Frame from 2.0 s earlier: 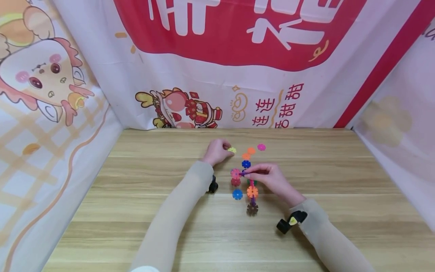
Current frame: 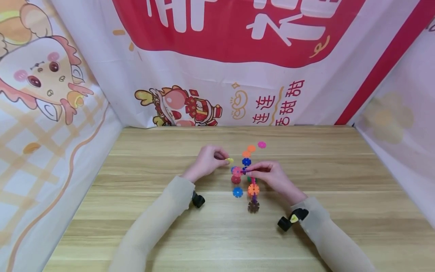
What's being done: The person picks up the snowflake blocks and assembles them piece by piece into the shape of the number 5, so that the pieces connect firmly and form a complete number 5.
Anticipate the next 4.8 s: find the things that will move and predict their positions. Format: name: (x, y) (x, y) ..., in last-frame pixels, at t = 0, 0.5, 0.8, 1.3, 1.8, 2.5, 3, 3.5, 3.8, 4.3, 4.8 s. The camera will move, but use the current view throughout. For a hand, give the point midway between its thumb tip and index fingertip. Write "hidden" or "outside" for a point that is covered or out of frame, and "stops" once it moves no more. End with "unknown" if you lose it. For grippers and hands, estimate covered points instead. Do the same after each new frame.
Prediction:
yellow snowflake block: (230, 161) (227, 168) (228, 171) (228, 173) (230, 173) (232, 174) (233, 173) (233, 172) stops
left hand: (226, 160) (223, 168) (224, 171) (226, 173) (227, 174) (227, 175) (229, 174) (229, 173) (229, 171) (230, 166) (232, 169)

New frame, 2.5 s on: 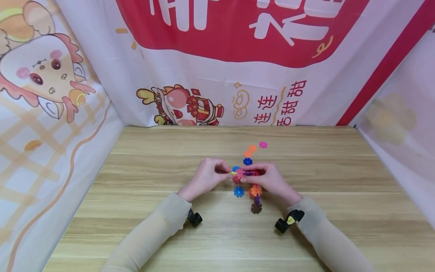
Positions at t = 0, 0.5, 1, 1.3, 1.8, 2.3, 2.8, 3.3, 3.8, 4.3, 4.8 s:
left hand: (229, 174) (230, 174) (231, 172) (231, 171) (232, 166) (234, 168) (234, 170) (232, 170) (227, 170) stops

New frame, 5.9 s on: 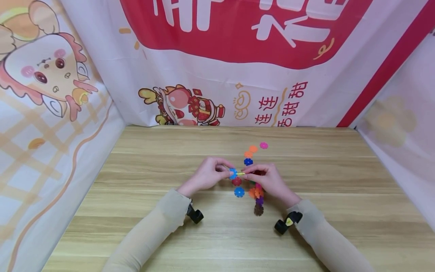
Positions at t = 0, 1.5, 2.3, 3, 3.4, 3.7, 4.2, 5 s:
multicolored snowflake block assembly: (258, 186) (255, 176) (241, 157) (218, 156) stops
yellow snowflake block: (241, 174) (236, 169) (223, 169) (212, 172) (212, 172) (211, 170) stops
light blue snowflake block: (233, 174) (229, 170) (218, 174) (211, 180) (212, 179) (210, 178) stops
left hand: (231, 170) (226, 166) (214, 171) (208, 179) (208, 179) (206, 177) stops
right hand: (240, 174) (253, 174) (238, 155) (215, 152) (214, 152) (221, 150) (233, 168) (231, 179)

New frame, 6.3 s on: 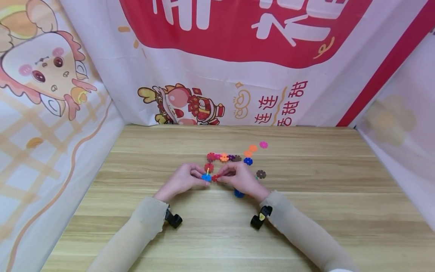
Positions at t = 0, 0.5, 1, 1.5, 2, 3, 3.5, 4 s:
light blue snowflake block: (239, 193) (239, 193) (239, 193) (239, 193) (239, 193) (240, 192) (239, 188) (231, 179)
right hand: (215, 177) (214, 177) (214, 176) (216, 175) (236, 184) (234, 192) (233, 189) (228, 176)

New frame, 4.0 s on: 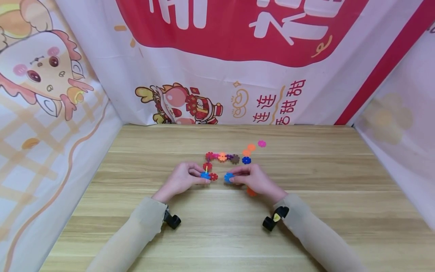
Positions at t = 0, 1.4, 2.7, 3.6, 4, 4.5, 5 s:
yellow snowflake block: (207, 170) (207, 171) (207, 167) (207, 166) (207, 165) (210, 173) (213, 182)
light blue snowflake block: (205, 176) (206, 177) (203, 176) (201, 174) (201, 173) (209, 180) (219, 186)
red snowflake block: (213, 177) (214, 178) (212, 177) (210, 175) (211, 173) (215, 176) (223, 179)
light blue snowflake block: (229, 178) (221, 180) (220, 178) (218, 177) (218, 175) (221, 173) (225, 173)
left hand: (204, 176) (205, 179) (208, 175) (209, 175) (209, 174) (212, 179) (215, 170)
right hand: (226, 176) (219, 176) (219, 174) (217, 173) (217, 171) (220, 168) (223, 167)

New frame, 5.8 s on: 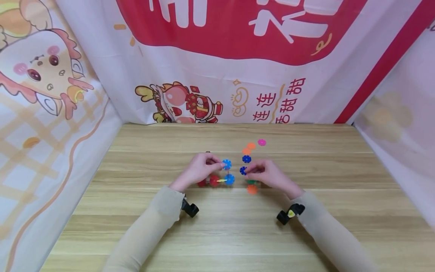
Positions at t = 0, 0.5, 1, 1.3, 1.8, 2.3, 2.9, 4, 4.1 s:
orange snowflake block: (252, 190) (251, 189) (253, 188) (248, 170) (243, 158) (239, 160) (237, 163) stops
right hand: (242, 174) (247, 188) (247, 187) (245, 170) (240, 158) (236, 159) (234, 163) (247, 173) (247, 174)

